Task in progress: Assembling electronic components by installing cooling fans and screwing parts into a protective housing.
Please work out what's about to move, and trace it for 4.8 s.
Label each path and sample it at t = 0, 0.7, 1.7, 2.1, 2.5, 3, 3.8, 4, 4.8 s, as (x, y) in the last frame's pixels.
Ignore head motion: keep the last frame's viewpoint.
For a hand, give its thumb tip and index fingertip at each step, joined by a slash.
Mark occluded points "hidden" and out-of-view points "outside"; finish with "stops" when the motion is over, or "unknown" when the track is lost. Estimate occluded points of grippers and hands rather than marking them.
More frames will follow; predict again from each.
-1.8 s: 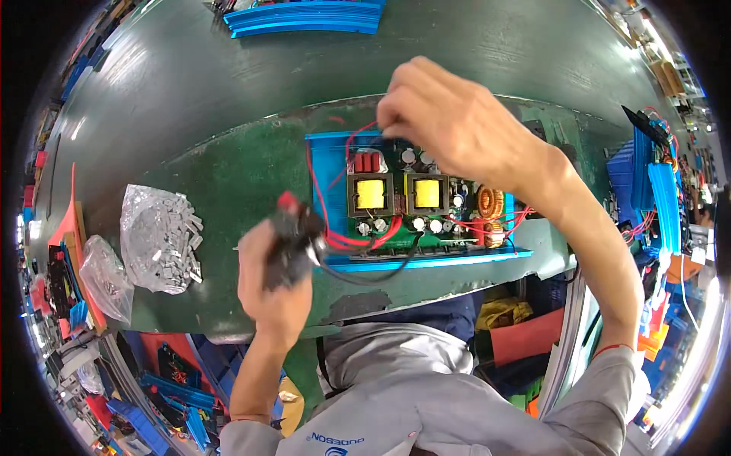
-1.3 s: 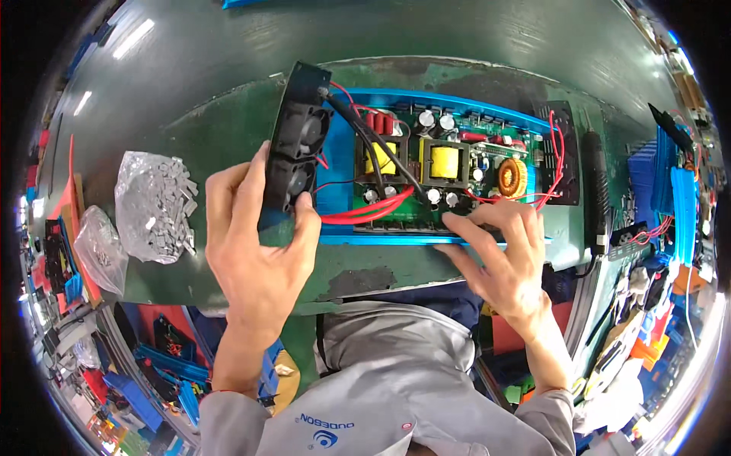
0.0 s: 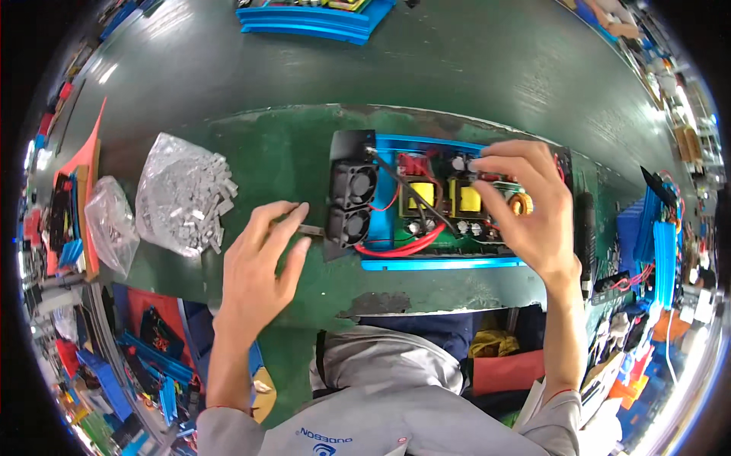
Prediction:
metal tweezers: (308, 230) (229, 267) (420, 254) (436, 258) (430, 260) (442, 241) (427, 223) (437, 225) (427, 297)
black electric screwdriver: (586, 239) (586, 239) (586, 239) (586, 239) (586, 239) (566, 274) (432, 334) (437, 329) (463, 361)
left hand: (302, 244)/(303, 212) (243, 269)/(237, 264) (427, 264)/(419, 239) (442, 264)/(431, 247) (433, 258)/(431, 248) (442, 238)/(447, 233) (439, 221)/(438, 204) (448, 221)/(448, 205) (438, 284)/(453, 275)
right hand: (481, 186)/(480, 163) (209, 194)/(207, 189) (483, 277)/(485, 259) (561, 231)/(556, 214) (568, 159)/(569, 147) (551, 301)/(578, 286) (425, 373)/(435, 339) (436, 367)/(433, 339) (489, 370)/(438, 385)

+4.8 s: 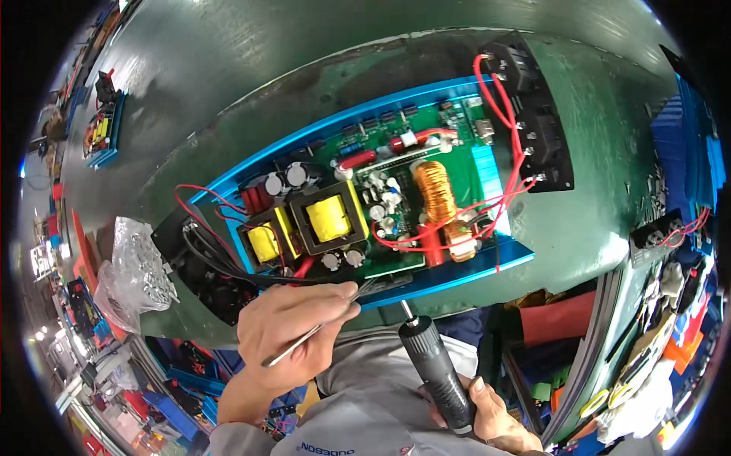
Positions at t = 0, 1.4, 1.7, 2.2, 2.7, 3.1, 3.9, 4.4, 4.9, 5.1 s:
blue inverter housing with circuit board: (365, 205) (365, 205) (365, 205) (365, 205) (365, 205) (365, 205) (375, 201) (376, 212) (377, 186) (374, 203)
black dual-fan end panel: (206, 274) (206, 274) (204, 265) (198, 259) (199, 257) (194, 264) (190, 256) (193, 271) (219, 264) (219, 264)
black electric screwdriver: (436, 370) (424, 363) (420, 356) (426, 360) (429, 360) (561, 298) (623, 195) (623, 195) (550, 288) (477, 332)
left hand: (340, 301)/(332, 301) (165, 354)/(168, 323) (219, 299)/(207, 286) (220, 296)/(211, 263) (227, 296)/(219, 259) (217, 298)/(204, 266) (218, 288)/(197, 262) (167, 296)/(147, 279) (340, 302)/(348, 278) (343, 292)/(351, 270)
right hand: (476, 378)/(423, 388) (434, 406)/(420, 388) (425, 402)/(417, 388) (429, 400)/(413, 376) (430, 403)/(417, 376) (524, 350)/(531, 327) (496, 263)/(512, 236) (585, 277)/(624, 256) (517, 349)/(549, 309) (447, 384)/(462, 354)

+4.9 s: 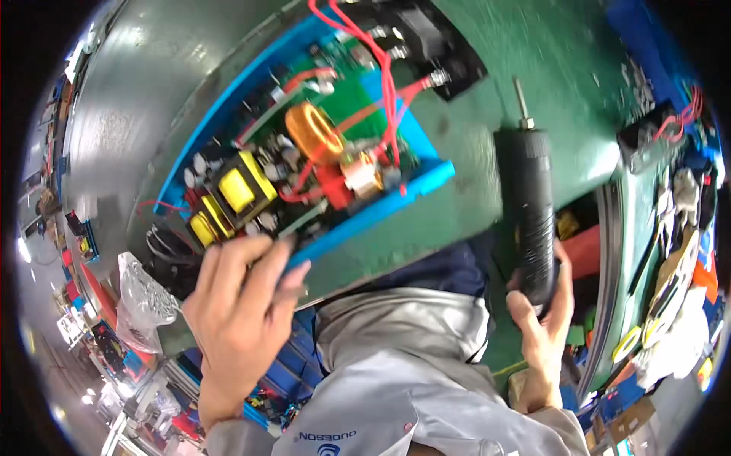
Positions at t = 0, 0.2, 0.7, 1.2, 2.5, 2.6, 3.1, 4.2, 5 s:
blue inverter housing with circuit board: (286, 154) (285, 171) (289, 179) (288, 178) (273, 175) (273, 175) (273, 175) (275, 171) (274, 150)
black dual-fan end panel: (171, 253) (171, 253) (171, 253) (171, 253) (171, 253) (171, 253) (154, 262) (175, 258) (158, 290)
metal tweezers: hidden hidden (258, 261) (257, 258) (180, 268) (181, 262) stops
black electric screwdriver: (529, 217) (456, 280) (374, 304) (374, 306) (574, 91) (553, 72) (539, 83) stops
left hand: (285, 274)/(276, 248) (280, 263)/(272, 239) (280, 256)/(270, 238) (278, 252)/(270, 233) (179, 287)/(164, 273) (193, 291)/(180, 281) (140, 322)/(143, 325) (162, 273)/(157, 268) (153, 283)/(151, 279)
right hand: (509, 296)/(540, 243) (441, 346)/(453, 311) (383, 350)/(396, 305) (405, 336)/(393, 307) (558, 143)/(585, 110) (552, 126)/(575, 88) (244, 268)/(212, 260) (220, 230)/(202, 202) (225, 257)/(214, 231)

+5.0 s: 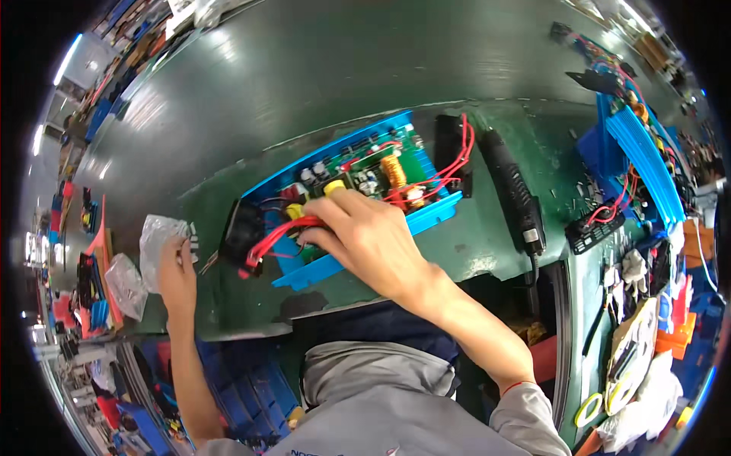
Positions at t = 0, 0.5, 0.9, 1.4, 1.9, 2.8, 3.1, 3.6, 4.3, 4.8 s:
black electric screwdriver: (513, 192) (516, 193) (439, 314) (364, 333) (367, 332) (382, 352) (380, 353) (382, 353) (381, 354) (404, 337)
left hand: (185, 249)/(183, 245) (260, 255)/(261, 246) (272, 239)/(267, 231) (292, 239)/(291, 234) (303, 241)/(304, 234) (321, 247)/(315, 248) (321, 246)/(314, 246) (322, 247)/(316, 246) (323, 272)/(325, 252) (323, 272)/(328, 241)
right hand: (310, 237)/(316, 216) (517, 232)/(540, 202) (420, 369)/(428, 345) (376, 377)/(384, 341) (406, 343)/(376, 354) (414, 346)/(363, 386) (413, 348)/(360, 391) (417, 347)/(364, 391) (414, 346)/(368, 379) (434, 340)/(391, 354)

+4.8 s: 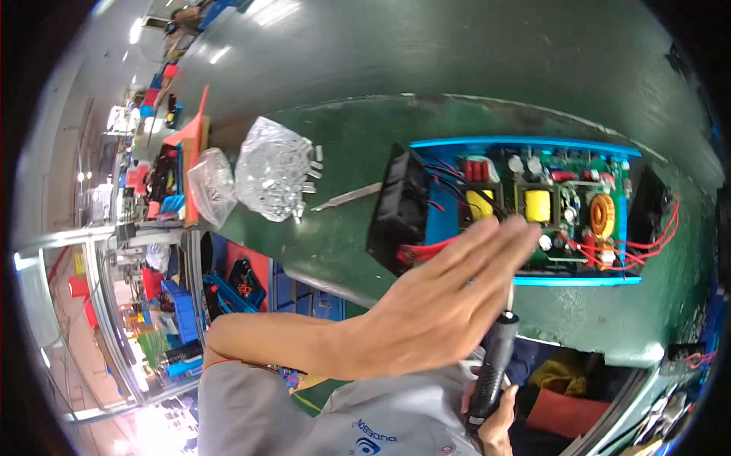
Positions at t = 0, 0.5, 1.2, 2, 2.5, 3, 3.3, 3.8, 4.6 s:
black electric screwdriver: (493, 367) (505, 365) (475, 345) (472, 360) (485, 366) (482, 367) (508, 367) (514, 365) (454, 341)
left hand: (478, 311)/(501, 278) (309, 157)/(303, 153) (407, 238)/(421, 200) (497, 268)/(504, 259) (496, 273)/(504, 264) (491, 289)/(519, 263) (503, 298)/(523, 261) (300, 168)/(296, 160) (480, 261)/(494, 255)
right hand: (517, 387)/(470, 371) (521, 393)/(489, 376) (505, 384)/(487, 359) (510, 375)/(455, 369) (526, 376)/(458, 376) (514, 381)/(464, 369) (532, 382)/(477, 371) (531, 391)/(502, 365) (479, 377)/(472, 349)

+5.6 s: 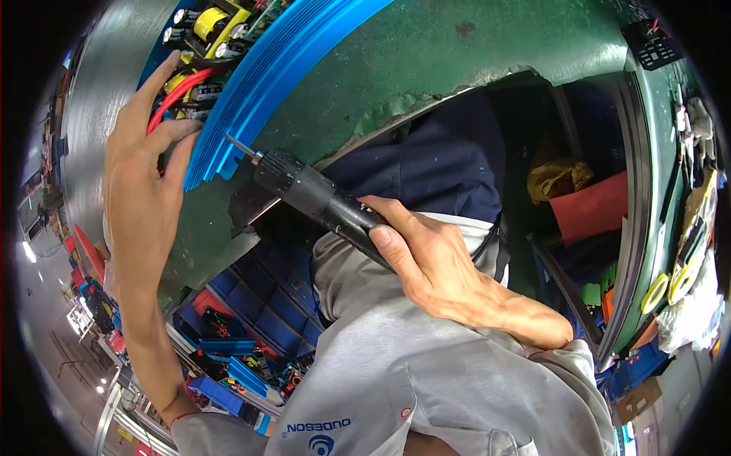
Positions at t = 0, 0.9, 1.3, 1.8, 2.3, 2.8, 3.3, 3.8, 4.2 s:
blue inverter housing with circuit board: (251, 57) (265, 34) (272, 38) (237, 21) (293, 33) (300, 33) (304, 31) (273, 42) (265, 40)
black electric screwdriver: (326, 205) (374, 242) (380, 247) (598, 123) outside stops
left hand: (180, 135)/(182, 127) (199, 160)/(200, 147) (215, 176)/(212, 144) (124, 122)/(118, 100) (199, 13)/(193, 36) (209, 6)/(207, 26) (202, 7)/(201, 25) (182, 28)/(179, 45) (175, 24)/(172, 46)
right hand: (377, 231)/(366, 201) (406, 220)/(363, 267) (399, 233)/(368, 260) (582, 170)/(556, 147) unknown

